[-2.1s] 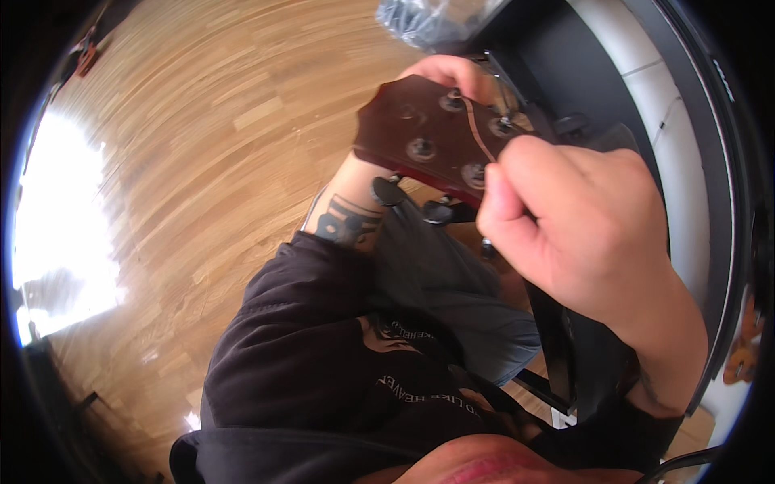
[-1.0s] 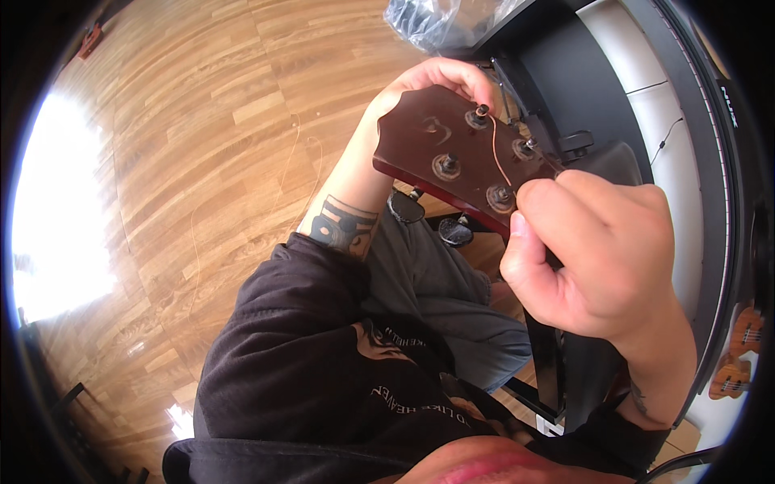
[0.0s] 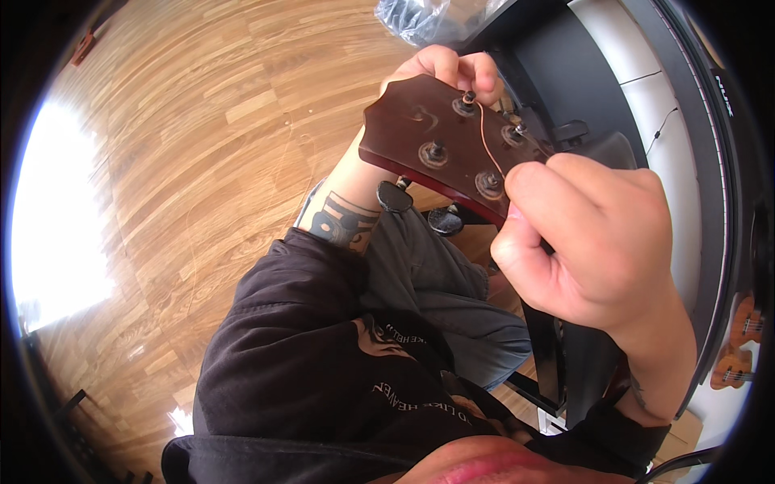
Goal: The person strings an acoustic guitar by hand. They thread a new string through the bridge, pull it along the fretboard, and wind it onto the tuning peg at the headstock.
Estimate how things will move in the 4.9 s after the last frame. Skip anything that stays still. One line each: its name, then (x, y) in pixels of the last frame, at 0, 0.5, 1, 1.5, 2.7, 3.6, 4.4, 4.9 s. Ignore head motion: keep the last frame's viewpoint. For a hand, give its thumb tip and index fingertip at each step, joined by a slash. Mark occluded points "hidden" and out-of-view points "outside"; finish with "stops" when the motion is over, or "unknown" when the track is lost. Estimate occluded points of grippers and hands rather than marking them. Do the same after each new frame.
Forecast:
left hand: (418, 80)/(461, 85) (397, 69)/(448, 79) (412, 86)/(455, 95) (452, 94)/(445, 103) (460, 91)/(462, 97) (457, 85)/(467, 92) (443, 81)/(461, 96) (449, 92)/(458, 97)
right hand: (547, 206)/(536, 205) (547, 206)/(535, 199) (544, 206)/(536, 204) (538, 208)/(539, 213) (536, 207)/(547, 213) (531, 209)/(542, 212) (529, 204)/(545, 213) (523, 205)/(542, 210)

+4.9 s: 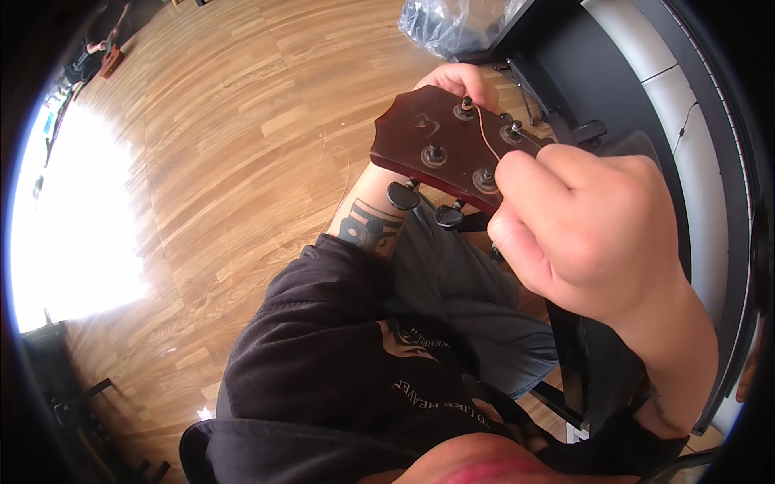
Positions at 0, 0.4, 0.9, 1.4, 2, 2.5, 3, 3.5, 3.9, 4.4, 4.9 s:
left hand: (454, 100)/(466, 105) (462, 95)/(464, 107) (442, 88)/(471, 86) (451, 84)/(471, 106) (440, 98)/(458, 95) (444, 103)/(459, 102) (438, 108)/(475, 110) (455, 87)/(469, 104) (454, 93)/(470, 105) (448, 79)/(474, 98) (433, 98)/(447, 104)

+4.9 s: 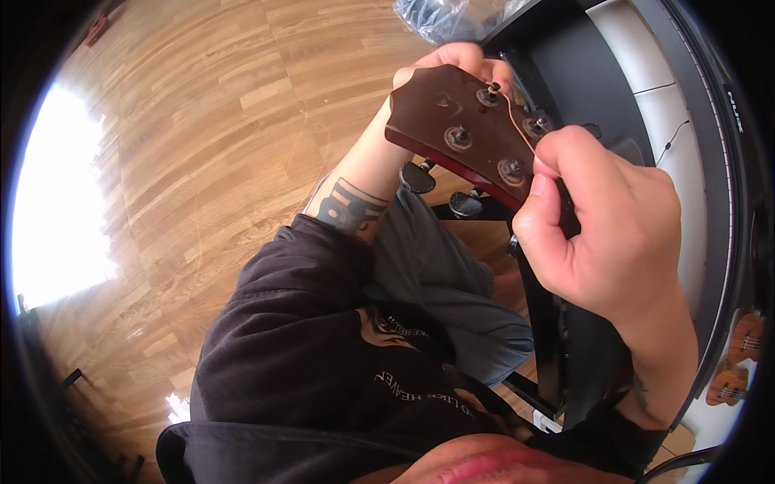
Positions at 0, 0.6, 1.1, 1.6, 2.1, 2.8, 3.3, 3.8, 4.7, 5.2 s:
left hand: (452, 79)/(462, 87) (484, 89)/(502, 95) (473, 72)/(487, 94) (471, 89)/(480, 94) (457, 87)/(493, 91) (439, 77)/(479, 82) (444, 87)/(469, 88) (432, 90)/(478, 87) (428, 91)/(488, 83) (423, 68)/(474, 79)

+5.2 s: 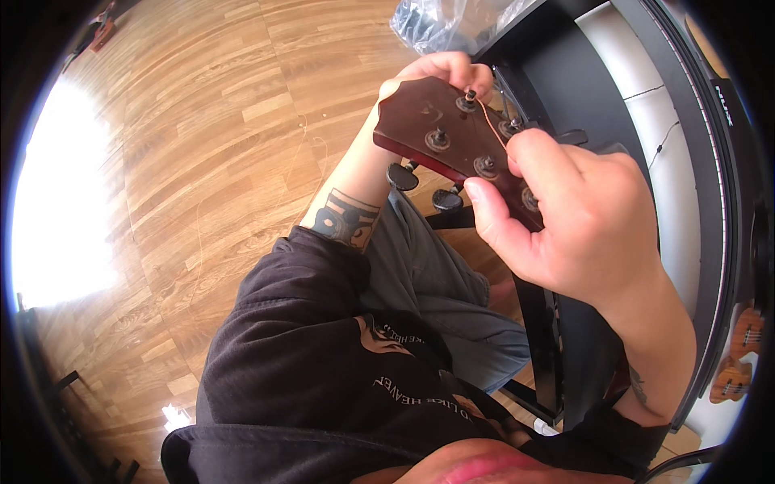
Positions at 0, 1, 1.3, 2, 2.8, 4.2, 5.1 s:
left hand: (409, 82)/(458, 90) (417, 101)/(464, 91) (441, 98)/(470, 96) (411, 107)/(464, 94) (449, 96)/(473, 105) (437, 96)/(465, 93) (408, 94)/(456, 91)

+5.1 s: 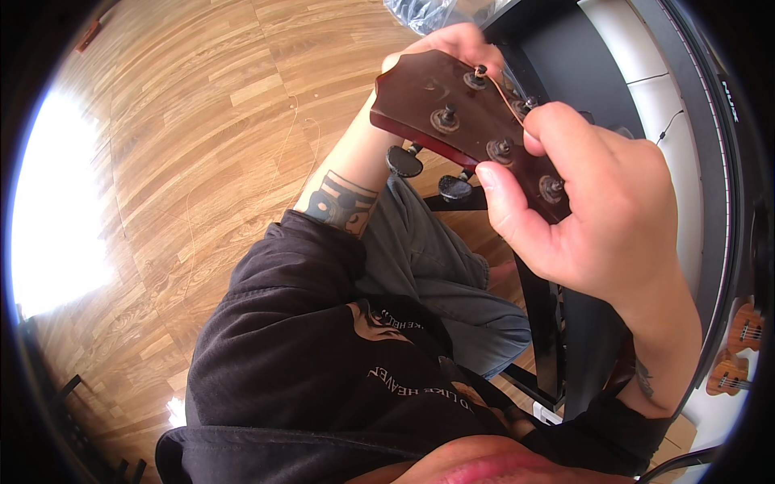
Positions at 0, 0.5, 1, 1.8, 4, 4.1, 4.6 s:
acoustic guitar: (464, 114) (464, 113) (464, 114) (461, 114) (459, 125) (455, 128) (455, 118)
left hand: (405, 69)/(458, 67) (439, 68)/(478, 79) (411, 80)/(476, 69) (418, 65)/(461, 64) (451, 55)/(472, 79) (457, 59)/(472, 87) (435, 56)/(442, 66)
right hand: (506, 173)/(536, 154) (505, 172)/(537, 153) (509, 173)/(538, 151) (507, 174)/(535, 153) (507, 196)/(534, 153) (505, 194)/(532, 151) (524, 176)/(543, 158)

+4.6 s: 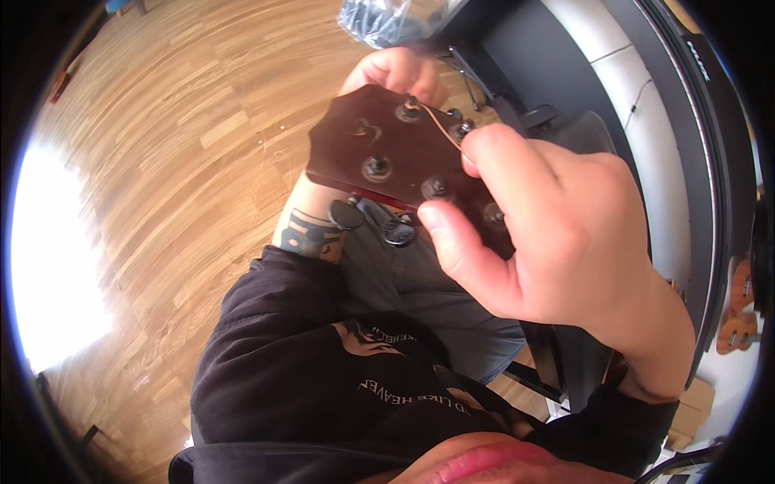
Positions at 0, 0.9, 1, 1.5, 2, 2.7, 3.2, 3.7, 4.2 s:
acoustic guitar: (400, 154) (468, 180) (469, 181) (468, 185) (468, 184) (445, 174) stops
bronze guitar string: (442, 127) (516, 167) (515, 169) (514, 173) (513, 179) (511, 160) stops
left hand: (374, 91)/(386, 95) (391, 93)/(396, 92) (388, 93)/(395, 92) (380, 78)/(398, 99) (373, 68)/(395, 100) (399, 85)/(422, 101) (387, 99)/(414, 98) (364, 79)/(411, 90) (397, 100)/(418, 104)
right hand: (474, 202)/(490, 182) (605, 246)/(629, 296) (605, 247)/(628, 298) (600, 255)/(628, 309) (600, 261)/(632, 319) (612, 254)/(633, 308) stops

